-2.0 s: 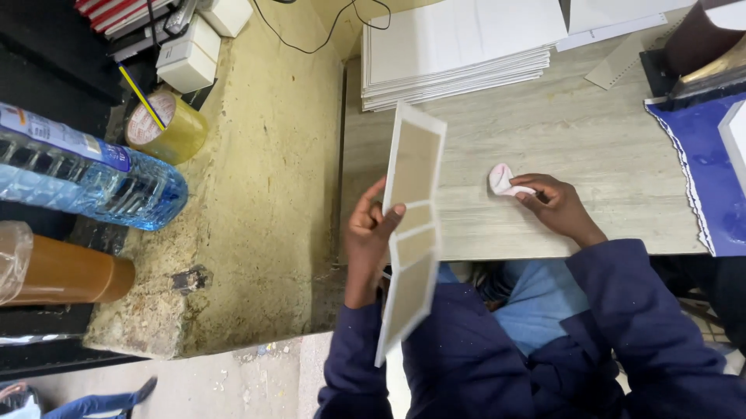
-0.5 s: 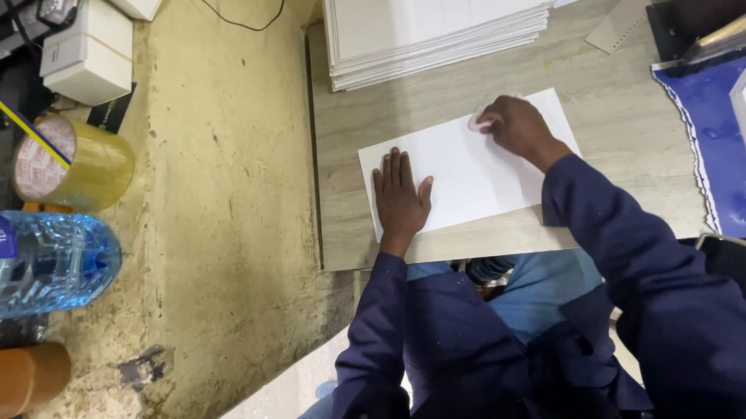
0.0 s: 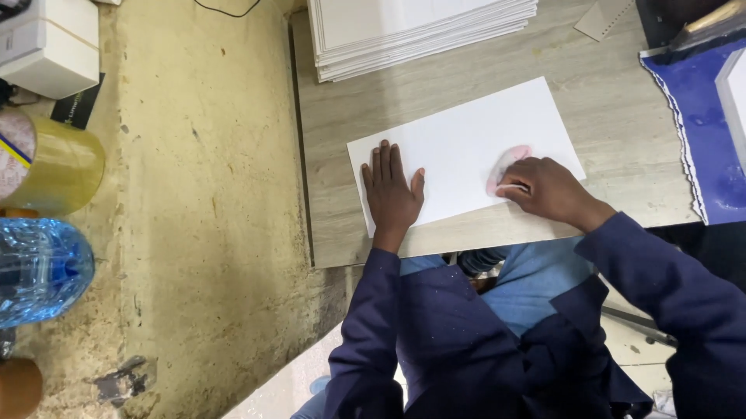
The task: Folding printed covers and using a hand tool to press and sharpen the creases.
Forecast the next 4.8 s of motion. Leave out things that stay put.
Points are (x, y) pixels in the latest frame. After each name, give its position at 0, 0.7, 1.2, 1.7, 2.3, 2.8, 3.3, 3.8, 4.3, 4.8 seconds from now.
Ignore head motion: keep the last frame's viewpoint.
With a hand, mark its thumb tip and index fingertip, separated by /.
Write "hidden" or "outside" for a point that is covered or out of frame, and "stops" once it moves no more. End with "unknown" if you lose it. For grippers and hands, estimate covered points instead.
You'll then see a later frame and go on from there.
small white and pink cloth: (507, 168) (471, 91) (506, 169) (456, 109) (487, 166) (457, 105) (440, 124) (457, 175) (433, 94) (473, 180)
right hand: (500, 192)/(508, 190) (465, 111)/(463, 113) (499, 197)/(494, 197) (451, 122)/(450, 125) (486, 194)/(473, 191) (444, 131)/(445, 131) (436, 141)/(433, 142) (452, 203)/(448, 200) (418, 121)/(411, 117) (464, 205)/(459, 199)

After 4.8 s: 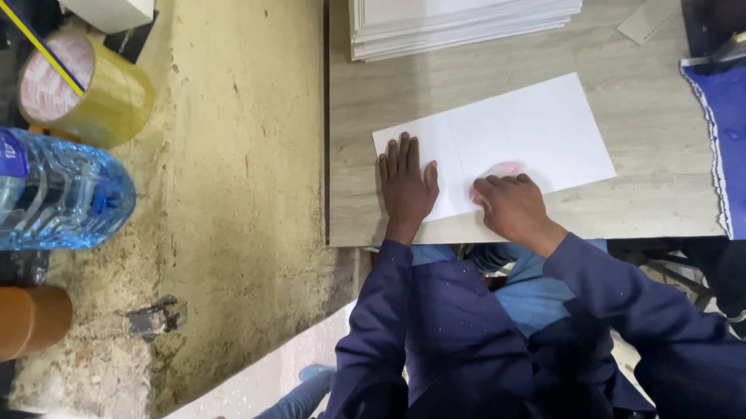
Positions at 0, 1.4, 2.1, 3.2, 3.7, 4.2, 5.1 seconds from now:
small white and pink cloth: (497, 175) (508, 169) (578, 171) (469, 131) (571, 79) (469, 102) (390, 131)
left hand: (435, 164)/(415, 141) (432, 165)/(415, 142) (423, 173)/(420, 149) (420, 170)/(403, 148) (421, 173)/(401, 148) (483, 188)/(470, 158) (466, 199)/(462, 164)
right hand: (484, 198)/(479, 193) (493, 192)/(495, 192) (555, 178)/(564, 168) (443, 146)/(445, 133) (569, 80)/(575, 83) (461, 107)/(468, 102) (364, 156)/(367, 146)

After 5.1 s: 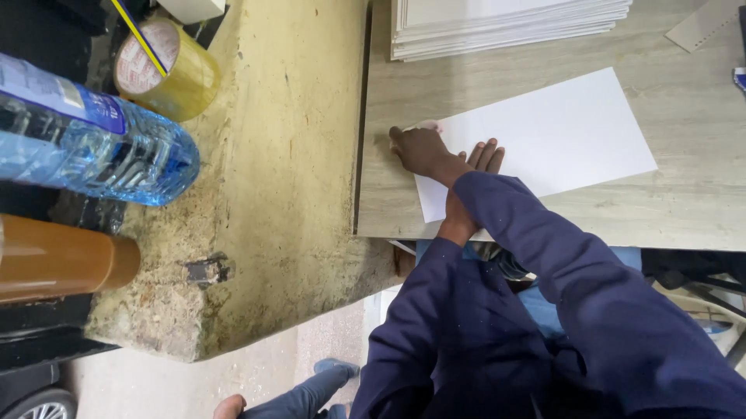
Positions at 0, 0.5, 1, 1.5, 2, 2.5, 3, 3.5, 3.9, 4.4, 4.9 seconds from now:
white cover with cardboard panels: (528, 147) (528, 147) (528, 147) (528, 147) (528, 147) (528, 147) (528, 147) (528, 147) (528, 147) (551, 159) (533, 69)
small white and pink cloth: (422, 128) (607, 110) (457, 200) (445, 166) (517, 124) (586, 102) (441, 133) (454, 150) (403, 163) (389, 156) (400, 157)
left hand: (494, 197)/(492, 162) (457, 158)/(438, 129) (447, 152)/(444, 137) (447, 191)/(450, 185) (455, 165)/(437, 142) (446, 163)/(438, 141) (447, 176)/(408, 142) (436, 176)/(438, 140) (409, 170)/(408, 153) (389, 165)/(388, 155) (397, 166)/(394, 155)
right hand: (396, 151)/(399, 142) (598, 113)/(612, 110) (429, 214)/(430, 211) (442, 171)/(445, 155) (503, 135)/(507, 128) (583, 105)/(595, 100) (432, 146)/(431, 133) (448, 174)/(450, 169) (448, 209)/(448, 171) (564, 184)/(557, 177) unknown

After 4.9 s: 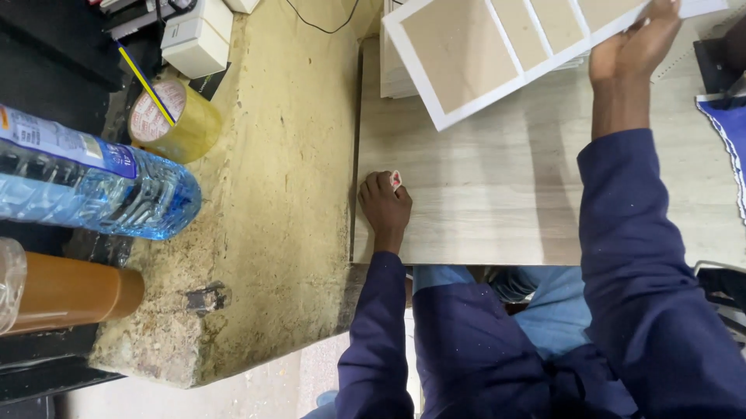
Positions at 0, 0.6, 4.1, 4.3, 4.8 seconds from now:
white cover with cardboard panels: (510, 104) (483, 24) stops
small white and pink cloth: (395, 180) (395, 178) (408, 171) (427, 162) (427, 162)
white cover with cardboard panels and ragged flap: hidden hidden (654, 8) (578, 45) (468, 189)
left hand: (393, 189)/(390, 178) (394, 186)/(391, 174) (408, 179)/(404, 163) (453, 176)/(403, 144) (429, 182)/(419, 175)

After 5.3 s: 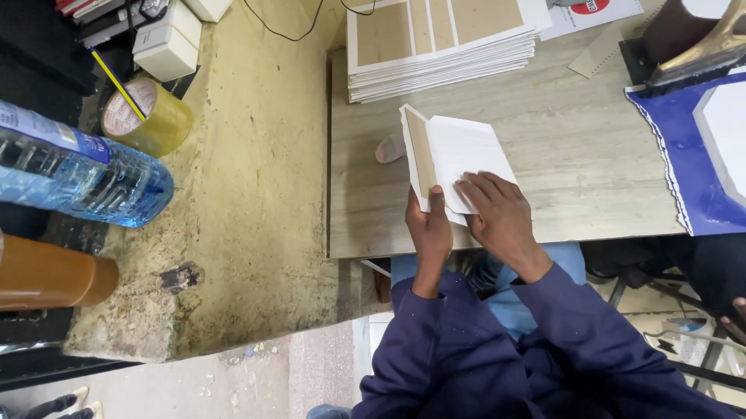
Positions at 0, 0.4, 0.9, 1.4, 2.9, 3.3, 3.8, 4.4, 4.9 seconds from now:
white cover with cardboard panels and ragged flap: (455, 163) (466, 162) (465, 167) (458, 175) (474, 203) (472, 200) (463, 197) stops
left hand: (432, 184)/(424, 166) (440, 192)/(438, 177) (439, 198)/(437, 181) (431, 208)/(427, 193) (369, 200)/(374, 192) (374, 177)/(375, 180) (375, 182)/(375, 175) (380, 173)/(381, 167) (434, 161)/(432, 157)
right hand: (474, 204)/(457, 187) (488, 202)/(470, 188) (497, 201)/(479, 182) (502, 195)/(485, 180) (574, 170)/(565, 167) (561, 143)/(559, 147) (532, 136)/(526, 128) (503, 148)/(504, 135) (442, 175)/(449, 148)

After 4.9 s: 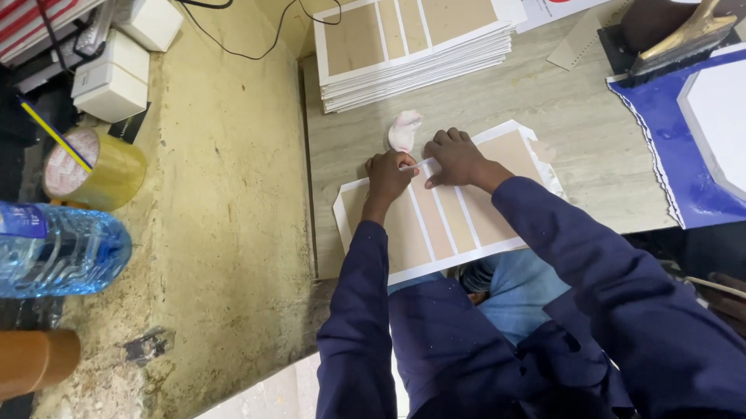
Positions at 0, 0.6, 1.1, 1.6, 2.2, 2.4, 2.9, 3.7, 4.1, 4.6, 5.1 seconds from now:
small white and pink cloth: (403, 130) (403, 130) (403, 130) (403, 130) (403, 130) (403, 130) (403, 130) (411, 142) (414, 148) (422, 121) (422, 121)
white cover with cardboard panels and ragged flap: (450, 209) (450, 212) (449, 208) (450, 210) (449, 205) (450, 206) (448, 212) (451, 206) (450, 208) (455, 261) (466, 243)
left hand: (418, 171)/(415, 167) (428, 188)/(422, 169) (423, 188)/(428, 179) (406, 185)/(402, 177) (397, 200)/(375, 177) (389, 198)/(377, 188) (385, 193)/(376, 179) (380, 193)/(381, 188) (407, 224)/(407, 227) (386, 263)/(373, 256) (428, 244)/(400, 222)
right hand: (427, 185)/(432, 157) (430, 185)/(436, 177) (434, 186)/(447, 156) (440, 183)/(448, 158) (449, 175)/(470, 161) (464, 164)/(479, 128) (462, 162)/(481, 158) (504, 143)/(507, 132) (416, 165)/(412, 137) (458, 187)/(453, 177) (405, 210)/(420, 209)

